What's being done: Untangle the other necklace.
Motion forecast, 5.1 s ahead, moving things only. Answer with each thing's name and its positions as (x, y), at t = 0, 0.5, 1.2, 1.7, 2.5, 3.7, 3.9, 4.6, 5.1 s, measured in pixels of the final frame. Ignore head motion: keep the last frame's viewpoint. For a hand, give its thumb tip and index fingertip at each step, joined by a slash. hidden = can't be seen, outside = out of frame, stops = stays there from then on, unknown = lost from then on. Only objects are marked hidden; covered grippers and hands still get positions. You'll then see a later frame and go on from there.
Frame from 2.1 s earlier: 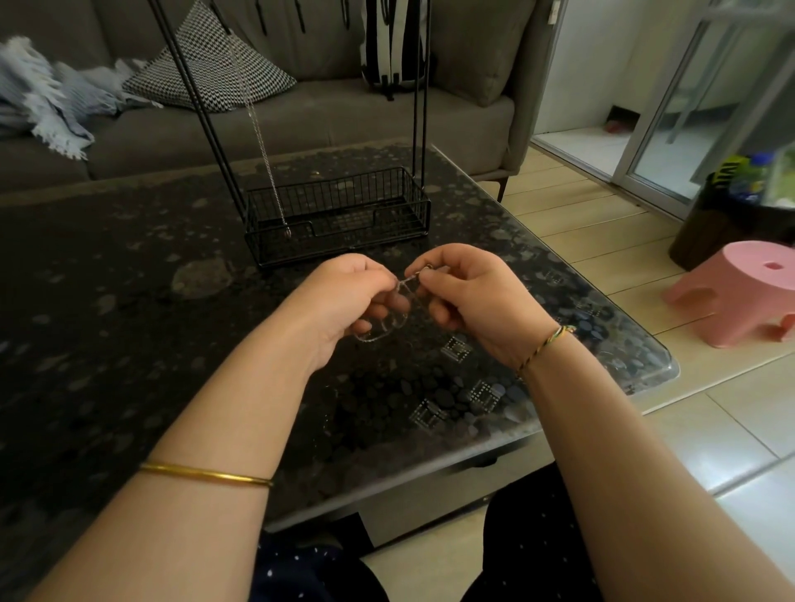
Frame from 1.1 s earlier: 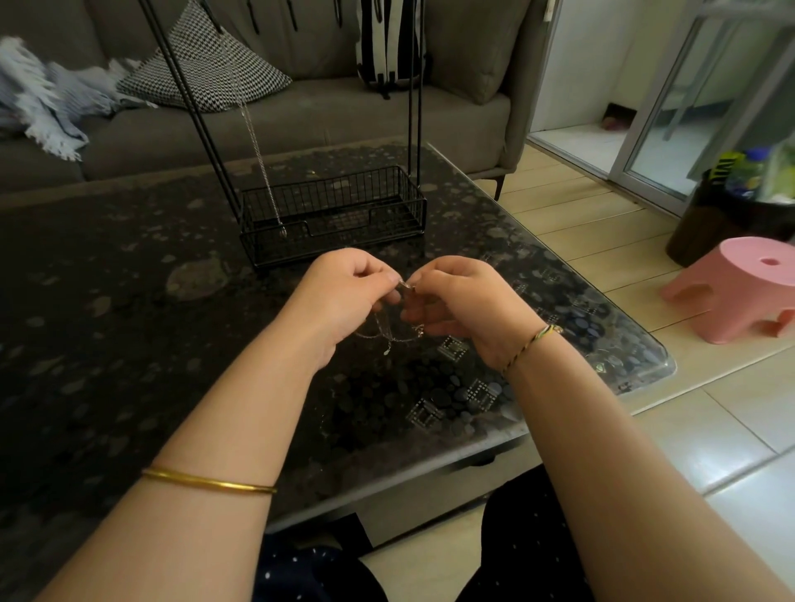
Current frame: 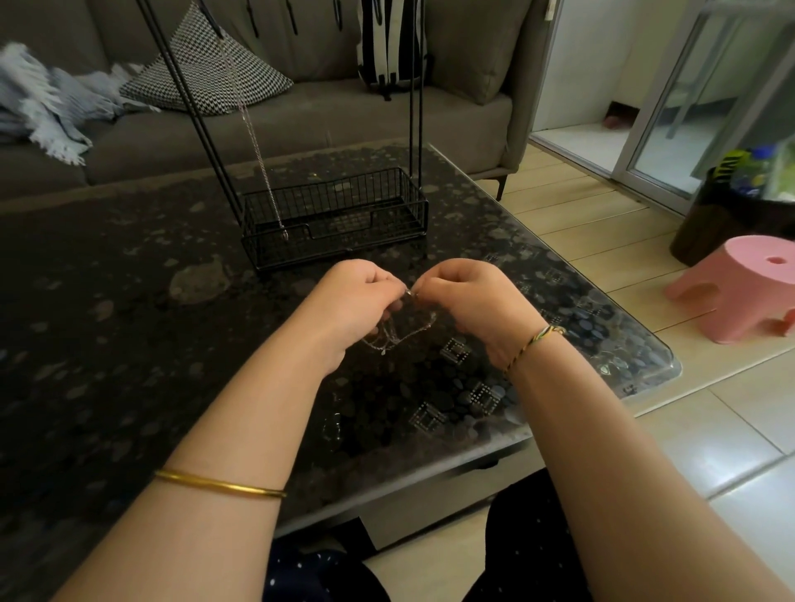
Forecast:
tangled thin chain necklaces: (397, 319) (409, 322) (409, 319) (408, 324) (405, 320) (406, 334) (405, 341) (413, 334) (404, 329)
left hand: (399, 282)/(412, 291) (405, 282)/(424, 292) (407, 277)/(427, 277) (418, 286)/(420, 292) (393, 290)/(402, 295) (377, 308)/(404, 308) (381, 321)/(408, 318) (402, 318)/(412, 320) (397, 301)/(406, 304)
right hand: (418, 287)/(410, 296) (425, 289)/(420, 296) (429, 287)/(426, 291) (419, 281)/(418, 282) (422, 284)/(419, 291) (427, 322)/(407, 310) (414, 347)/(405, 313) (416, 333)/(410, 307) (402, 333)/(398, 310)

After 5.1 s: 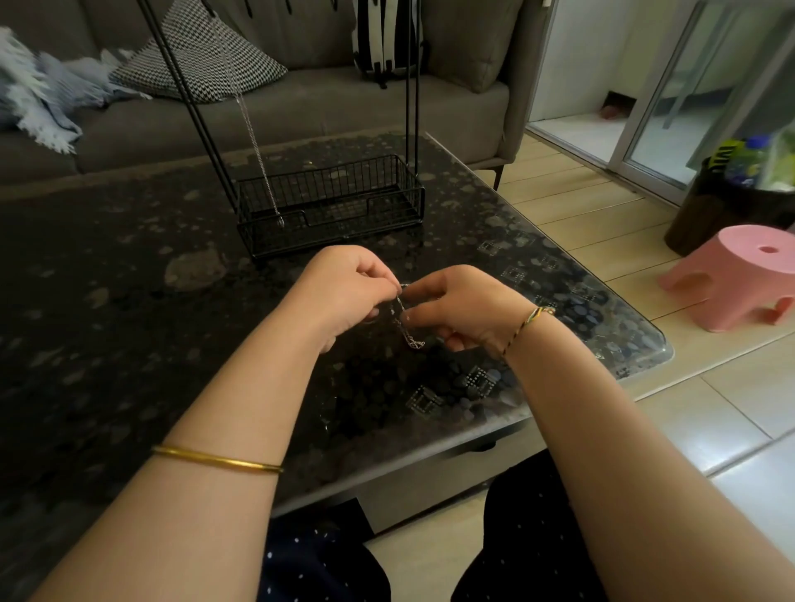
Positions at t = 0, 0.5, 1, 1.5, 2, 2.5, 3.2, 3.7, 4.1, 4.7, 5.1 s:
tangled thin chain necklaces: (401, 313) (400, 309) (393, 288) (385, 285) (388, 259) (390, 287) (380, 282) (388, 273) (388, 271) (390, 280) (389, 283)
left hand: (394, 286)/(403, 287) (391, 265)/(395, 274) (371, 254)/(385, 258) (358, 239)/(374, 240) (368, 244)/(381, 244) (358, 270)/(377, 253) (348, 265)/(360, 242) (383, 263)/(388, 266) (356, 241)/(377, 246) (379, 247)/(396, 282) (374, 251)/(385, 290)
right hand: (399, 317)/(395, 295) (389, 315)/(391, 319) (403, 297)/(404, 303) (398, 306)/(404, 310) (432, 237)/(427, 241) (456, 236)/(453, 232) (387, 287)/(394, 283) (405, 269)/(411, 274) (405, 277)/(405, 281) (411, 268)/(406, 278) (394, 302)/(389, 301)

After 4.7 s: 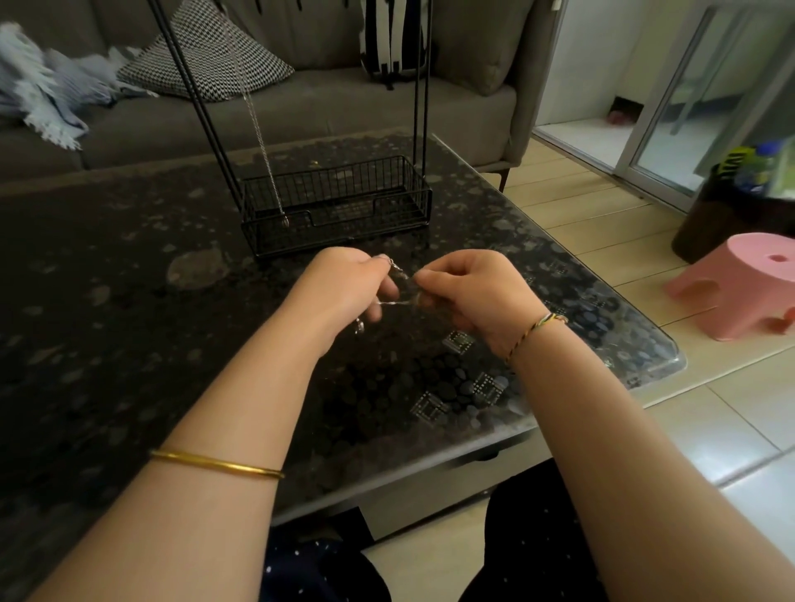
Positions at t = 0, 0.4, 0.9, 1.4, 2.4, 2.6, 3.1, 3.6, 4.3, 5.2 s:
left hand: (386, 249)/(403, 285) (381, 252)/(392, 293) (344, 227)/(373, 269) (322, 236)/(362, 237) (393, 257)/(402, 260) (385, 259)/(399, 261) (394, 270)/(405, 269) (393, 265)/(402, 258) (390, 263)/(404, 259) (363, 269)/(390, 256)
right hand: (418, 271)/(413, 281) (401, 306)/(395, 304) (407, 298)/(409, 299) (406, 286)/(408, 292) (407, 283)/(410, 278) (408, 276)/(408, 279) (409, 274)/(407, 277) (412, 266)/(407, 278) (412, 269)/(409, 280) (440, 251)/(438, 268)

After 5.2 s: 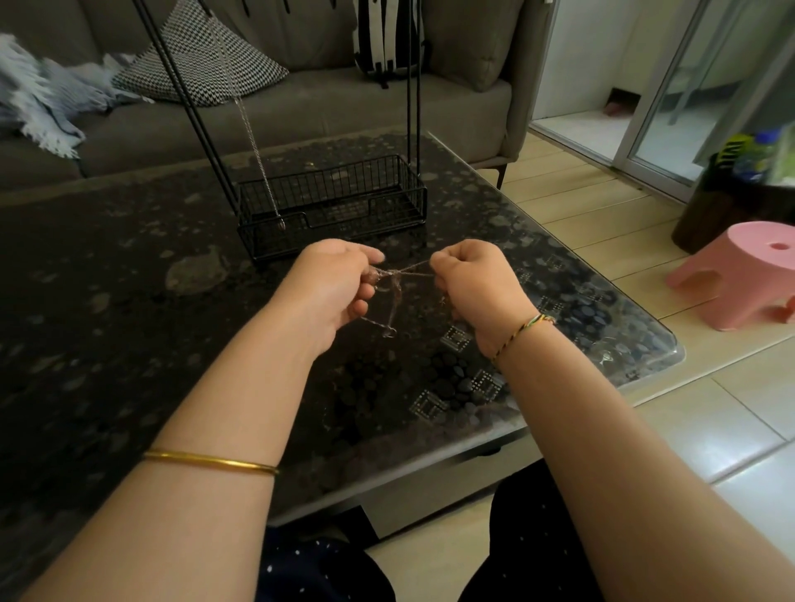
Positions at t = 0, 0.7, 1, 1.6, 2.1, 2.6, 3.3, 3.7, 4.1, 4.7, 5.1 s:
tangled thin chain necklaces: (394, 281) (389, 278) (374, 272) (368, 279) (377, 274) (391, 264) (392, 268) (395, 273) (391, 276) (397, 286) (397, 292)
left hand: (358, 270)/(385, 256) (374, 257)/(384, 260) (345, 235)/(361, 237) (334, 227)/(350, 229) (349, 224)/(363, 226) (366, 229)/(382, 232) (370, 241)/(393, 251) (394, 261)/(400, 264) (376, 263)/(384, 266) (384, 252)/(391, 277) (397, 241)/(405, 267)
right hand: (435, 250)/(433, 267) (431, 257)/(429, 269) (400, 284)/(407, 304) (429, 276)/(431, 286) (440, 271)/(418, 272) (402, 251)/(393, 261) (431, 243)/(430, 250) (442, 236)/(437, 237) (450, 242)/(447, 237) (464, 239)/(456, 237) (441, 254)/(430, 252)

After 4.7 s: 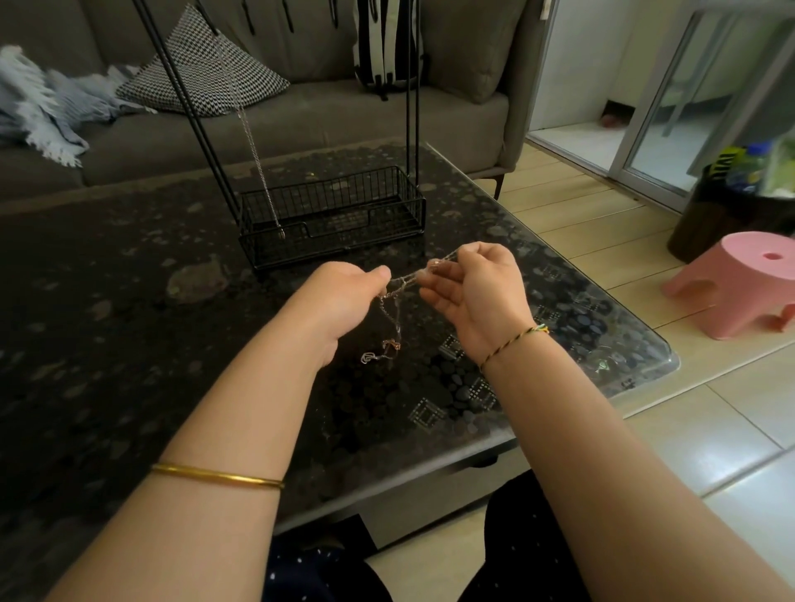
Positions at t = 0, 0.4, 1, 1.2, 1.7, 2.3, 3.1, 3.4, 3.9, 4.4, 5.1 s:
tangled thin chain necklaces: (396, 295) (396, 301) (378, 291) (388, 286) (404, 296) (395, 285) (393, 286) (381, 286) (385, 290) (391, 294) (398, 289)
left hand: (383, 262)/(390, 287) (396, 252)/(404, 277) (373, 247)/(382, 261) (382, 252)/(385, 266) (406, 262)/(409, 280) (398, 265)/(406, 272) (393, 246)/(420, 252) (384, 245)/(411, 251) (378, 280)/(400, 268) (376, 270)/(389, 273) (340, 261)/(360, 297)
right hand: (461, 250)/(454, 248) (439, 264)/(429, 262) (403, 269)/(401, 277) (422, 255)/(416, 262) (449, 247)/(442, 251) (446, 249)/(445, 242) (398, 277)/(389, 275) (378, 282)/(370, 286) (405, 265)/(404, 266) (425, 261)/(416, 263) (465, 248)/(442, 261)

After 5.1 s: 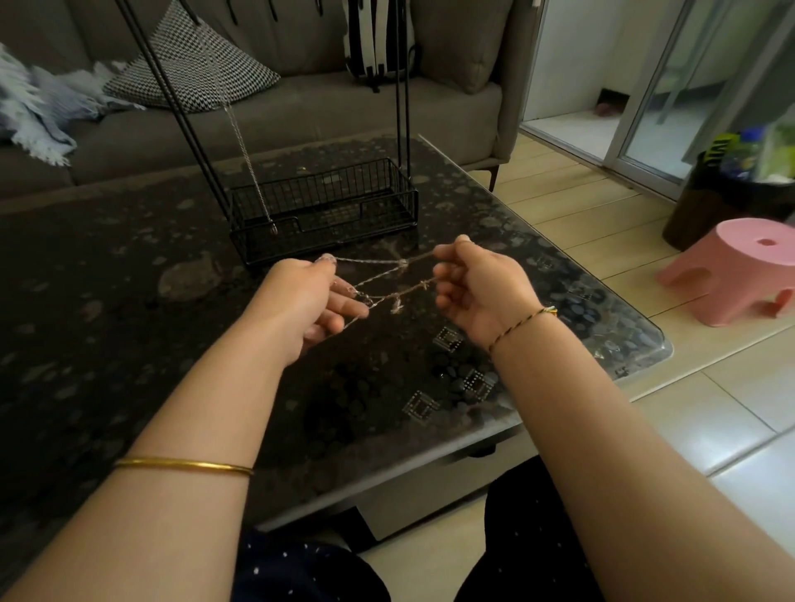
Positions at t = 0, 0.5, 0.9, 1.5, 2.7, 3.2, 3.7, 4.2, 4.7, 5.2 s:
tangled thin chain necklaces: (390, 282) (391, 286) (377, 298) (377, 299) (392, 296) (383, 295) (394, 297) (396, 299) (389, 302) (390, 303)
left hand: (331, 255)/(352, 291) (311, 256)/(339, 270) (297, 248)/(343, 266) (331, 201)/(362, 223) (373, 246)/(388, 252) (372, 239)/(378, 254) (375, 250)/(390, 236) (382, 249)/(394, 247) (377, 255)/(378, 257) (379, 263)/(385, 262)
right hand: (457, 239)/(433, 253) (438, 268)/(426, 277) (433, 277)/(415, 270) (381, 284)/(378, 289) (399, 245)/(400, 252) (379, 251)/(379, 249) (397, 244)/(392, 258) (400, 246)/(396, 265) (395, 249)/(389, 271) (387, 254)/(380, 253)

